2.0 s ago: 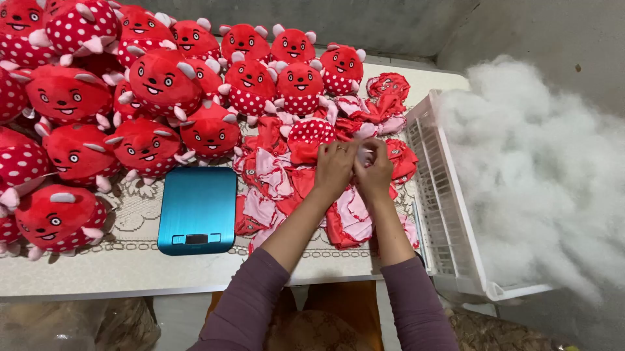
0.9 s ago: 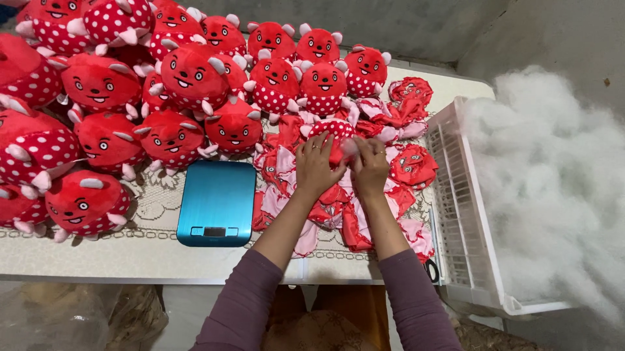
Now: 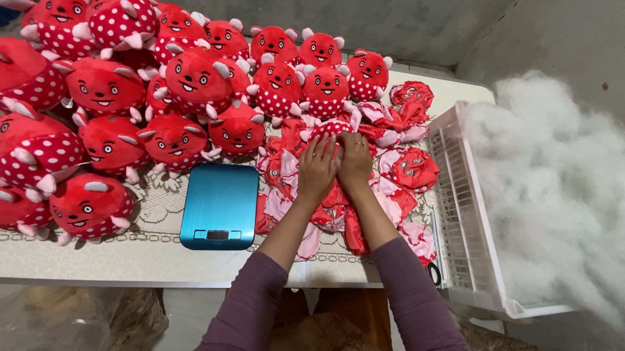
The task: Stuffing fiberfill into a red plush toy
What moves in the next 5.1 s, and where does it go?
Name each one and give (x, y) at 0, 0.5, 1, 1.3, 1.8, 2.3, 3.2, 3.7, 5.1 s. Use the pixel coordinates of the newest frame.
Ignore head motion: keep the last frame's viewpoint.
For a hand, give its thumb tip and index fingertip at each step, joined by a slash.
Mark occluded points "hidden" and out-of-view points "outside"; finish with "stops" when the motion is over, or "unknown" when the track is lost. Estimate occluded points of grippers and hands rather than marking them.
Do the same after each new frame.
left hand: (333, 158)/(336, 135) (331, 158)/(333, 136) (333, 162)/(337, 143) (327, 168)/(335, 134) (323, 166)/(332, 140) (326, 162)/(332, 138) (322, 167)/(332, 150) (326, 171)/(330, 150) (328, 162)/(335, 139)
right hand: (343, 149)/(341, 137) (337, 167)/(334, 153) (338, 142)/(335, 119) (337, 156)/(339, 118) (339, 155)/(332, 114) (331, 160)/(334, 121) (342, 150)/(331, 122) (340, 157)/(341, 122) (352, 149)/(348, 129)

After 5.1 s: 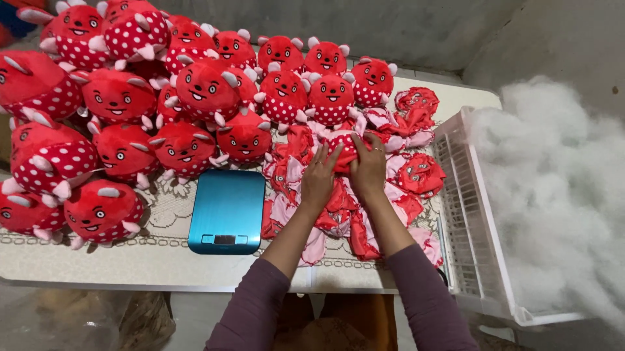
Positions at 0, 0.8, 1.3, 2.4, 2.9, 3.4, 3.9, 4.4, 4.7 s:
left hand: (334, 168)/(341, 145) (338, 171)/(339, 153) (335, 169)/(342, 152) (330, 164)/(333, 158) (328, 162)/(337, 147) (330, 163)/(338, 148) (365, 158)/(370, 139) (453, 186)/(469, 164) (481, 198)/(502, 173)
right hand: (358, 155)/(353, 135) (347, 160)/(341, 156) (345, 157)/(341, 150) (348, 164)/(343, 139) (348, 161)/(339, 148) (350, 168)/(341, 148) (371, 163)/(369, 143) (481, 174)/(482, 158) (491, 190)/(535, 175)

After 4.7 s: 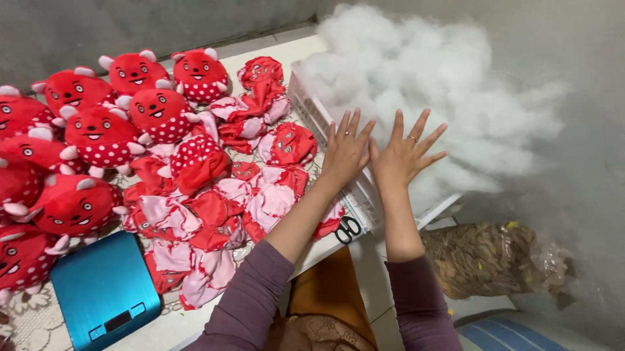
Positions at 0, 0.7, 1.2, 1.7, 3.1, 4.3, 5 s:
large white fiberfill clump: hidden hidden (384, 147) (376, 142) (373, 149) (369, 150) (309, 144)
left hand: (368, 150)/(374, 121) (375, 151)/(375, 145) (376, 158)/(385, 132) (366, 157)/(370, 116) (352, 154)/(368, 142) (357, 141)/(356, 142) (292, 150)/(298, 140)
right hand: (371, 140)/(399, 113) (383, 149)/(402, 122) (386, 161)/(391, 140) (385, 165)/(389, 132) (405, 148)/(397, 111) (384, 156)/(382, 137) (312, 166)/(310, 140)

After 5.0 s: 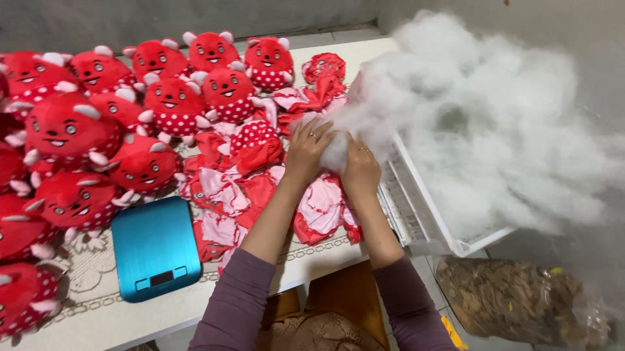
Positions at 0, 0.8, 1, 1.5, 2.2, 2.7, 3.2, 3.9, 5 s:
large white fiberfill clump: (350, 139) (363, 145) (367, 147) (361, 147) stops
left hand: (329, 144)/(336, 134) (303, 149)/(305, 124) (300, 154)/(307, 136) (283, 155)/(284, 130) (285, 151)/(284, 145) (280, 147)/(281, 137) (280, 150)/(280, 140) (280, 151)/(277, 147) (284, 150)/(281, 149)
right hand: (348, 162)/(349, 135) (309, 143)/(311, 122) (323, 150)/(319, 130) (288, 150)/(279, 122) (284, 151)/(280, 126) (308, 154)/(302, 141) (284, 160)/(268, 141) (279, 161)/(267, 145) (302, 145)/(302, 144)

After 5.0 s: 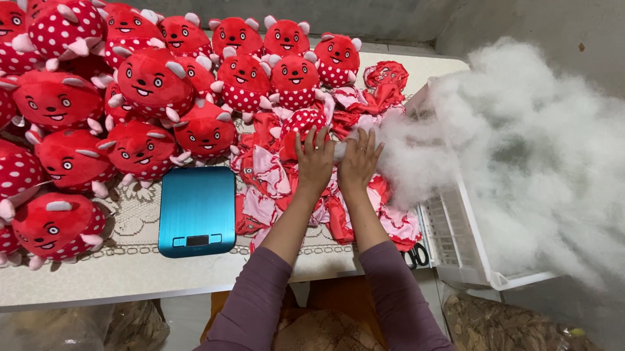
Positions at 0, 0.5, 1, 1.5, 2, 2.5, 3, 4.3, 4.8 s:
small white fiberfill tuft: (339, 150) (334, 148) (321, 147) (308, 138) (310, 151) hidden hidden hidden hidden
left hand: (333, 145)/(330, 144) (329, 142)/(323, 139) (320, 147)/(315, 137) (300, 146)/(291, 123) (303, 155)/(294, 132) (302, 147)/(299, 145) (302, 147)/(299, 145) (301, 152)/(297, 128) (301, 149)/(313, 130)
right hand: (349, 143)/(349, 142) (355, 147)/(355, 142) (319, 153)/(319, 130) (306, 144)/(304, 136) (315, 156)/(310, 152) (313, 156)/(306, 146) (303, 124)/(302, 113) (318, 135)/(299, 108) (308, 132)/(300, 103)

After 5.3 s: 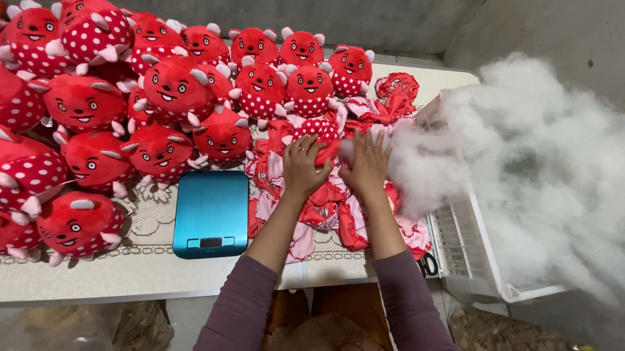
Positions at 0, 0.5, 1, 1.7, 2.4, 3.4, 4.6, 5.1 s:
small white fiberfill tuft: (347, 150) (353, 160) (348, 159) (339, 154) (323, 159) hidden hidden hidden
left hand: (328, 159)/(324, 145) (347, 163)/(349, 142) (346, 162)/(337, 151) (317, 157)/(311, 130) (312, 151)/(309, 131) (313, 153)/(311, 133) (320, 163)/(318, 142) (316, 160)/(314, 137)
right hand: (342, 171)/(357, 129) (355, 160)/(352, 148) (357, 164)/(360, 147) (334, 148)/(335, 136) (320, 159)/(321, 150) (320, 151)/(322, 141) (320, 144)/(310, 115) (320, 152)/(314, 120)

